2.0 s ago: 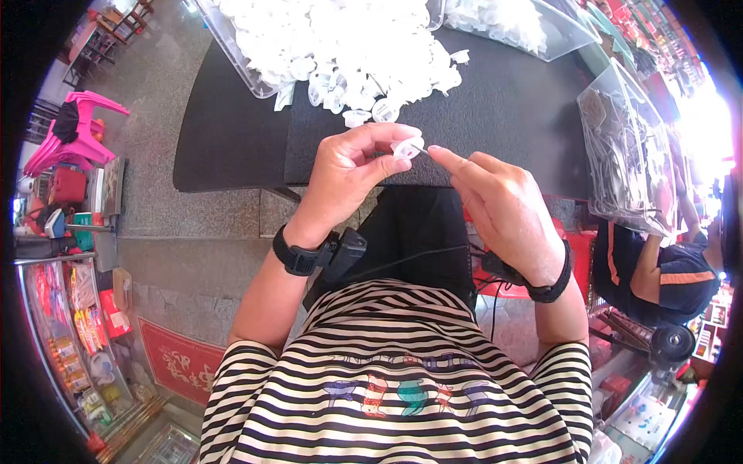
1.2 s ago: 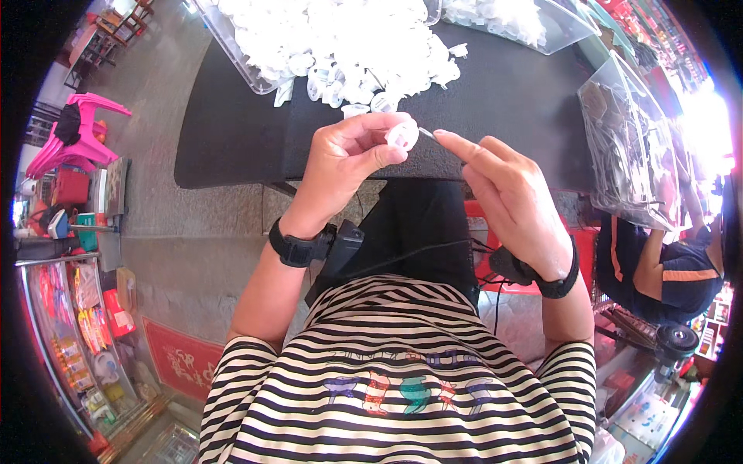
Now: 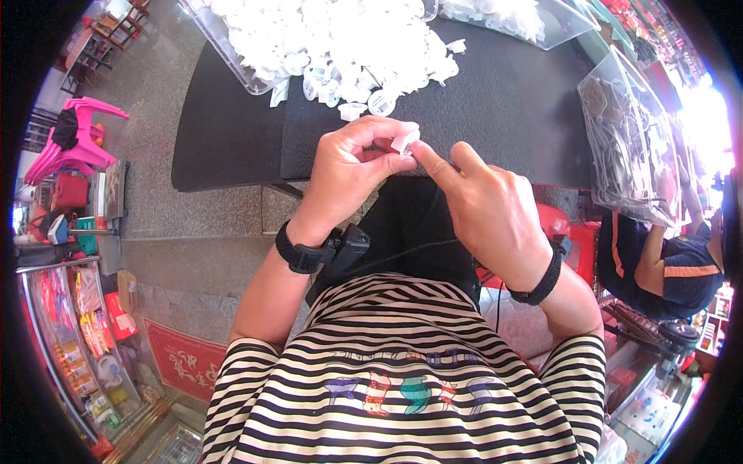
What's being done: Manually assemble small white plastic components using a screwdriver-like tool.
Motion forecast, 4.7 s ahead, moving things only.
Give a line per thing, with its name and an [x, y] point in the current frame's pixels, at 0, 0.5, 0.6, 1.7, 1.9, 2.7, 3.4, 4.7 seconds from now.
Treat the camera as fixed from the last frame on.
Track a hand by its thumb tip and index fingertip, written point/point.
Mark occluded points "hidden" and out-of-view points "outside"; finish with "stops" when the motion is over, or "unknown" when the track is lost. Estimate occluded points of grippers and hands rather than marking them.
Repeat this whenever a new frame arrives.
yellow-handled screwdriver-like tool: [411, 147] [417, 148] [414, 148] [417, 141] [412, 139] [418, 134] [462, 162] [464, 42]
left hand: [410, 161]/[413, 131] [405, 156]/[405, 123] [406, 157]/[406, 123] [397, 149]/[398, 117] unknown
right hand: [460, 190]/[421, 148] [467, 191]/[435, 150] [464, 190]/[430, 149] [470, 188]/[436, 142] [461, 183]/[431, 139] [461, 183]/[431, 141] [454, 184]/[447, 145] [452, 53]/[457, 52]

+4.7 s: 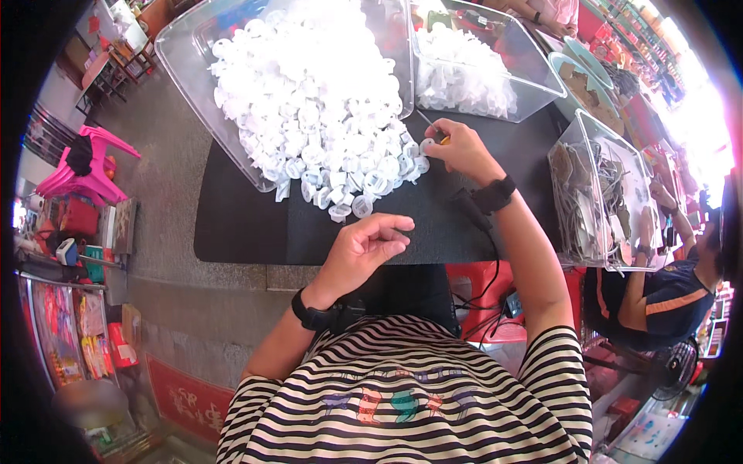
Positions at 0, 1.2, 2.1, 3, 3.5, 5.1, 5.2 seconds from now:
yellow-handled screwdriver-like tool: [438, 133] [427, 209] [434, 210] [402, 221] [402, 224] [402, 231] [401, 231]
small round white plastic part: [427, 146] [396, 220] [388, 217] [389, 219] [392, 221] stops
left hand: [401, 246]/[408, 223] [392, 224]/[397, 208] [389, 231]/[390, 203] [392, 235]/[390, 205] [395, 238]/[393, 211] stops
right hand: [426, 147]/[432, 142] [405, 225]/[407, 212] [433, 220]/[428, 190] [431, 246]/[412, 220] [431, 250]/[410, 222] [444, 252]/[414, 228] [444, 252]/[414, 228]

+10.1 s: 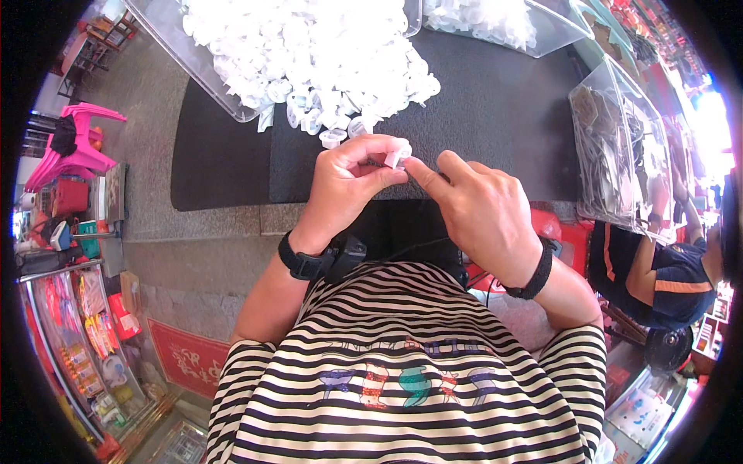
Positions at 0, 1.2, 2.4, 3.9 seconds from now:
yellow-handled screwdriver-like tool: [402, 166] [433, 70] [440, 145] [444, 140]
small round white plastic part: hidden [420, 74] [405, 154] [389, 139]
left hand: [403, 176]/[403, 146] [401, 182]/[409, 144] [398, 163]/[399, 140] [391, 149]/[392, 124]
right hand: [449, 196]/[420, 165] [431, 83]/[424, 71] [416, 155]/[417, 144] [426, 146]/[427, 126]

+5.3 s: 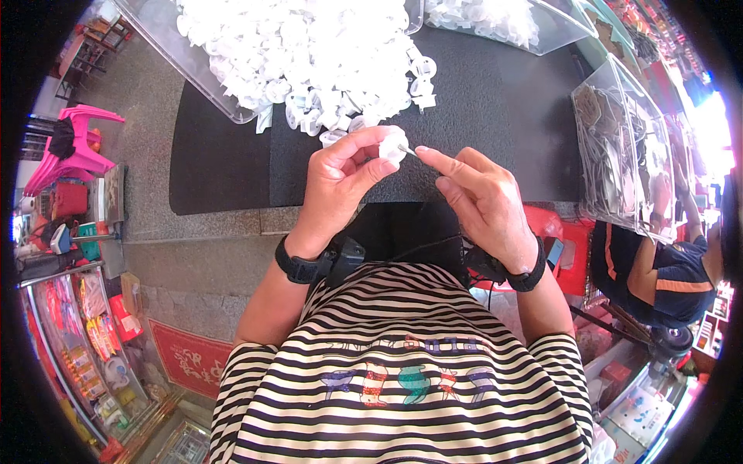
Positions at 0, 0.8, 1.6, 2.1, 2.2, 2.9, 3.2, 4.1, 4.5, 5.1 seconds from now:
yellow-handled screwdriver-like tool: [412, 152] [413, 156] [422, 157] [416, 159] [415, 160] [411, 161] [404, 165] [412, 163] [418, 161] [412, 165]
left hand: [393, 162]/[393, 131] [400, 171]/[403, 140] [392, 160]/[396, 132] [394, 169]/[399, 134] [394, 169]/[399, 133] [395, 170]/[399, 136] [398, 173]/[401, 141] stops
right hand: [446, 184]/[426, 151] [458, 180]/[431, 157] [465, 183]/[439, 157] [463, 182]/[434, 158] [463, 181]/[435, 158] [458, 191]/[428, 160] [450, 192]/[418, 164] [459, 195]/[427, 164] [473, 196]/[437, 163] [463, 197]/[427, 163]

